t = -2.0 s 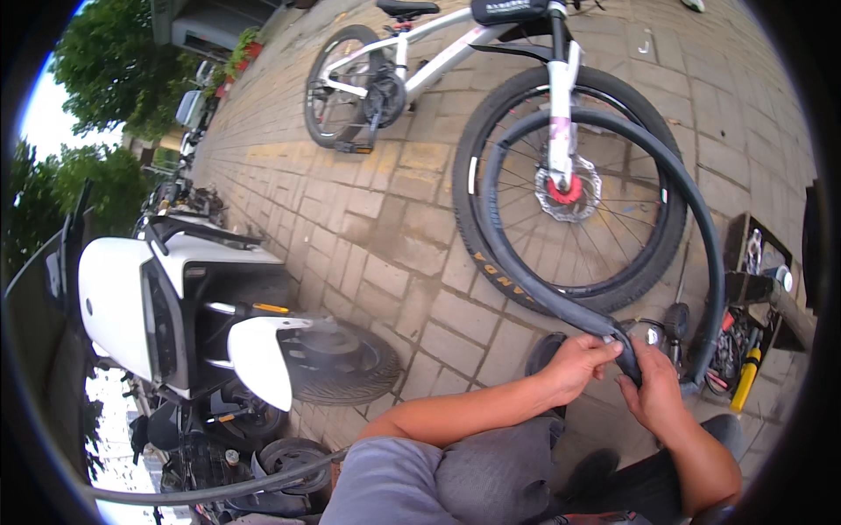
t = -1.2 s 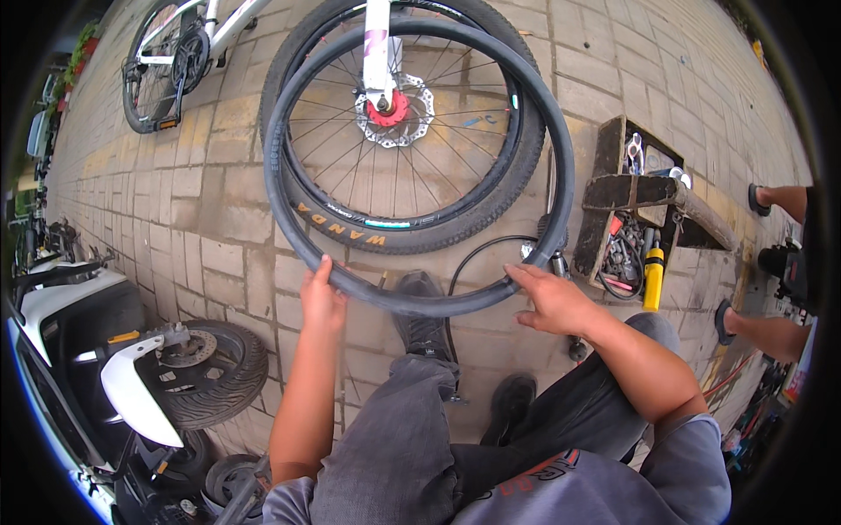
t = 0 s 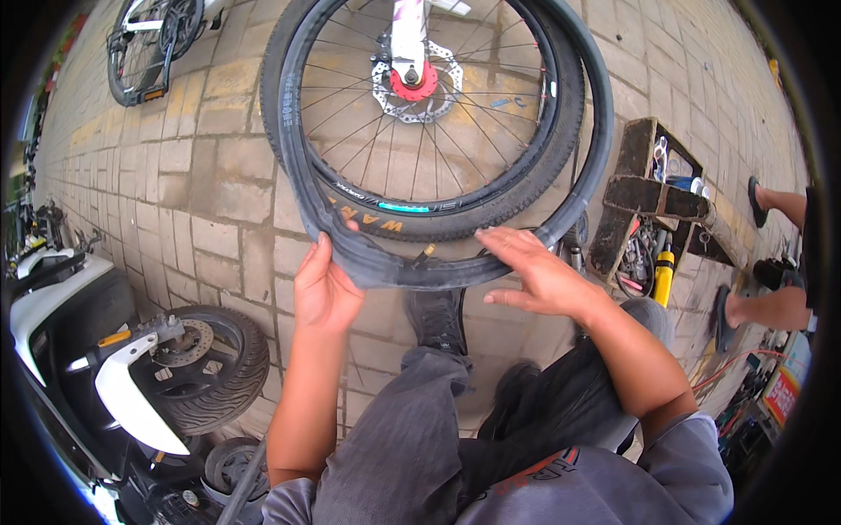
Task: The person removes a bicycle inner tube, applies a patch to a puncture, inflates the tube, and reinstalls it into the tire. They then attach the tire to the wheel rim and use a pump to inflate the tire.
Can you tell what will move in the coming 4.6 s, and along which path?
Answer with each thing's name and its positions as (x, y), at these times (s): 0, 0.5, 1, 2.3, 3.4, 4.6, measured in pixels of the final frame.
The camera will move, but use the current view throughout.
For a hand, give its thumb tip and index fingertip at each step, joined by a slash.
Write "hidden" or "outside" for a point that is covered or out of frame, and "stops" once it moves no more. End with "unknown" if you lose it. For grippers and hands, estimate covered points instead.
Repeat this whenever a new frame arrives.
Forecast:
black rubber inner tube: (427, 274) (418, 261) (424, 261) (424, 236) (432, 253) (418, 210)
bicycle front wheel with black tire: (415, 85) (415, 85) (415, 85) (415, 85) (432, 77) (436, 57)
left hand: (315, 235)/(336, 211) (293, 253)/(303, 225) (329, 221)/(333, 218) (342, 235)/(347, 233) (383, 197)/(385, 194) (368, 177)/(366, 162)
right hand: (491, 295)/(482, 234) (526, 274)/(528, 260) (518, 260)/(520, 236) (438, 237)/(435, 251) (439, 243)/(428, 266) (426, 202)/(420, 219)

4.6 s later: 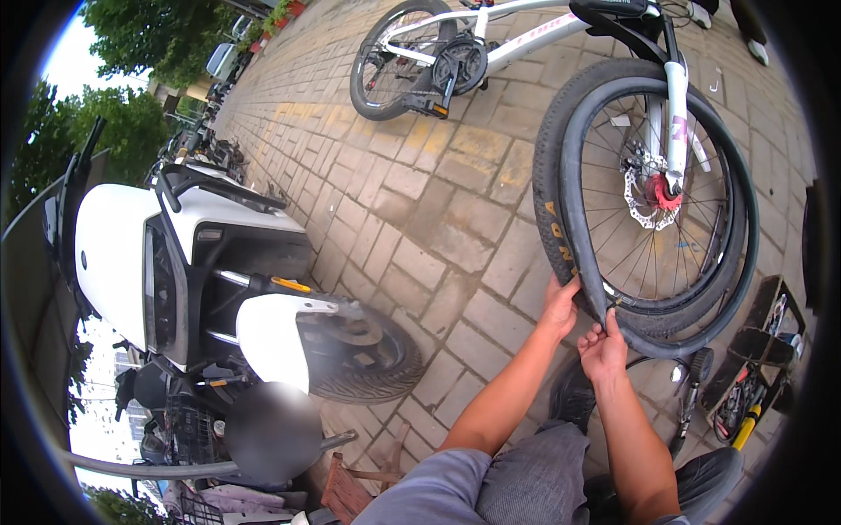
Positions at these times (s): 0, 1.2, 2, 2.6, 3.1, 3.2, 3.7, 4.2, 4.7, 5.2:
black rubber inner tube: (605, 312) (575, 311) (563, 306) (551, 294) (546, 297) (574, 313) (572, 301) (582, 307) (601, 316) (601, 313)
left hand: (583, 273)/(581, 261) (560, 286)/(566, 268) (554, 283)/(562, 269) (550, 281)/(566, 278) (540, 301)/(549, 297) (553, 306)/(560, 304) (563, 305)/(573, 299) (568, 310)/(582, 293) (566, 296)/(570, 289) (567, 296)/(568, 300)
right hand: (613, 308)/(603, 319) (585, 306)/(577, 317) (581, 300)/(574, 312) (571, 294)/(566, 304) (569, 300)/(562, 302) (578, 305)/(570, 305) (581, 302)/(578, 304) (596, 301)/(591, 299) (626, 293)/(635, 263) (621, 294)/(620, 272)

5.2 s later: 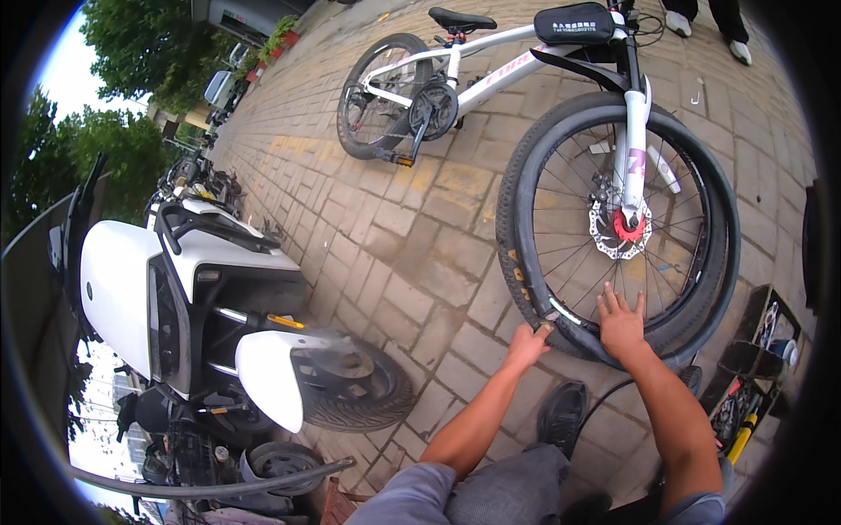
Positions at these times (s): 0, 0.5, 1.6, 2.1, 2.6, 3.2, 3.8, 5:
black rubber inner tube: (585, 339) (590, 351) (687, 318) (685, 311) (693, 312) (654, 347) (686, 273) (690, 247)
bicycle front wheel with black tire: (622, 226) (608, 226) (621, 232) (615, 227) (593, 238) (590, 242) (597, 248) (593, 239)
left hand: (549, 324)/(552, 327) (537, 333)/(539, 334) (564, 352)/(556, 318) (598, 365)/(601, 341) (548, 326)/(526, 333) (579, 377)/(578, 351) (561, 378)/(552, 359) (581, 373)/(580, 358)
right hand: (604, 319)/(603, 297) (612, 364)/(623, 350) (599, 356)/(620, 358) (703, 318)/(705, 305) (640, 349)/(641, 347) (691, 367)/(691, 334) (660, 312)/(660, 302) (672, 295)/(671, 287)

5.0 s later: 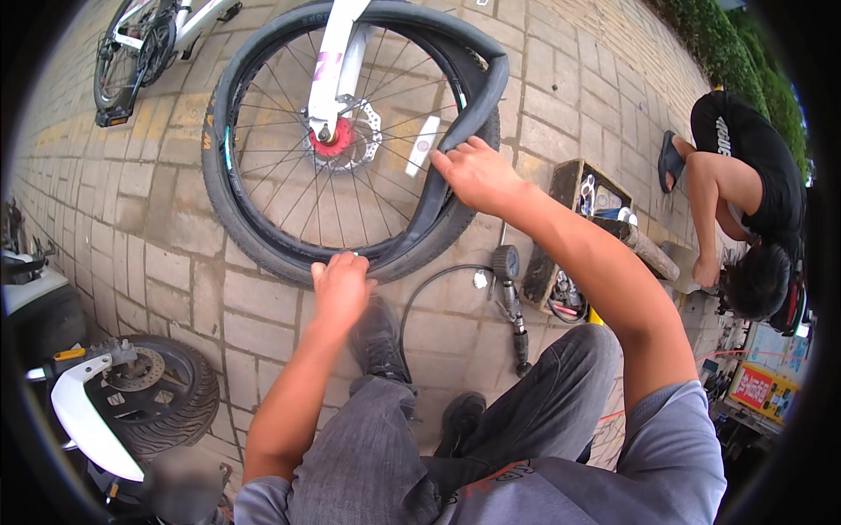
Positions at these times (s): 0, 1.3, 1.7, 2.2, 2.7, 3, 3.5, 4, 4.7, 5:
black rubber inner tube: (467, 125) (463, 135) (442, 207) (449, 123) (449, 210) (461, 198) (403, 243) (434, 211) (449, 205) (455, 184)
left hand: (371, 287)/(362, 271) (352, 292)/(342, 278) (309, 282)/(302, 255) (364, 294)/(359, 281) (262, 265)/(263, 244) (354, 296)/(347, 269) (318, 303)/(313, 292) (257, 284)/(255, 271) (250, 266)/(246, 251) (255, 268)/(253, 249)
right hand: (453, 178)/(449, 170) (449, 202)/(445, 192) (401, 302)/(387, 289) (449, 169)/(441, 160) (384, 299)/(379, 287) (476, 226)/(458, 199) (425, 222)/(424, 220) (375, 290)/(377, 266) (421, 269)/(419, 264) (454, 241)/(448, 225)

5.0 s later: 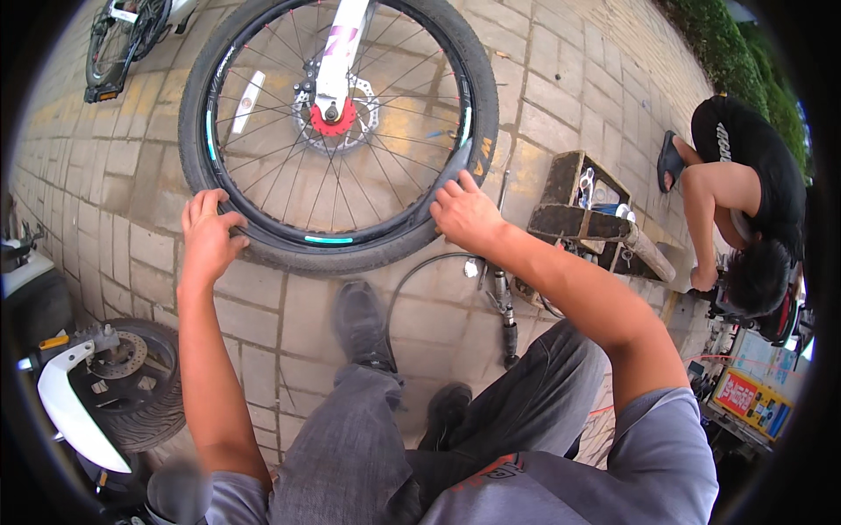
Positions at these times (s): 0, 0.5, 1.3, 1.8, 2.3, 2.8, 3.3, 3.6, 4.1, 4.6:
bicycle front wheel with black tire: (336, 118) (338, 119) (339, 121) (353, 119) (347, 119) (343, 119) (336, 124) (325, 132) stops
left hand: (240, 248)/(238, 229) (236, 241)/(235, 222) (377, 248)/(364, 220) (398, 262)/(367, 240) (402, 259)/(369, 244) (405, 255)/(369, 245) (401, 255)/(369, 250) (400, 255)/(371, 249) (320, 270)/(292, 249) (366, 270)/(332, 259)
right hand: (449, 227)/(443, 210) (444, 223)/(442, 216) (464, 174)/(467, 175) (471, 172)/(467, 170) (486, 114)/(480, 122) (486, 109)/(479, 118) (497, 114)/(488, 112) (421, 225)/(414, 201) (435, 197)/(429, 189) (495, 153)/(465, 142)

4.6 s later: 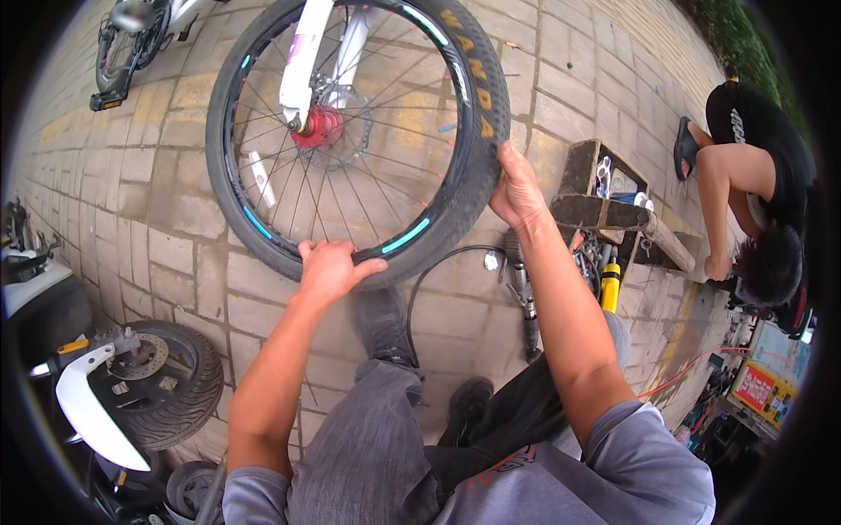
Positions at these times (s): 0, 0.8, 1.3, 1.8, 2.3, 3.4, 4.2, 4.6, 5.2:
left hand: (382, 266)/(348, 256) (397, 203)/(388, 196) (374, 299)/(355, 261) (291, 254)/(309, 254) (304, 269)/(323, 255) (291, 248)/(297, 244) (305, 268)/(316, 250) (275, 254)/(303, 251) (309, 255)/(311, 249)
right hand: (507, 143)/(476, 133) (434, 228)/(433, 210) (459, 184)/(451, 168) (456, 176)/(450, 161) (407, 252)/(411, 215) (480, 125)/(465, 132) (413, 252)/(409, 215) (429, 224)/(430, 198) (400, 248)/(407, 218)

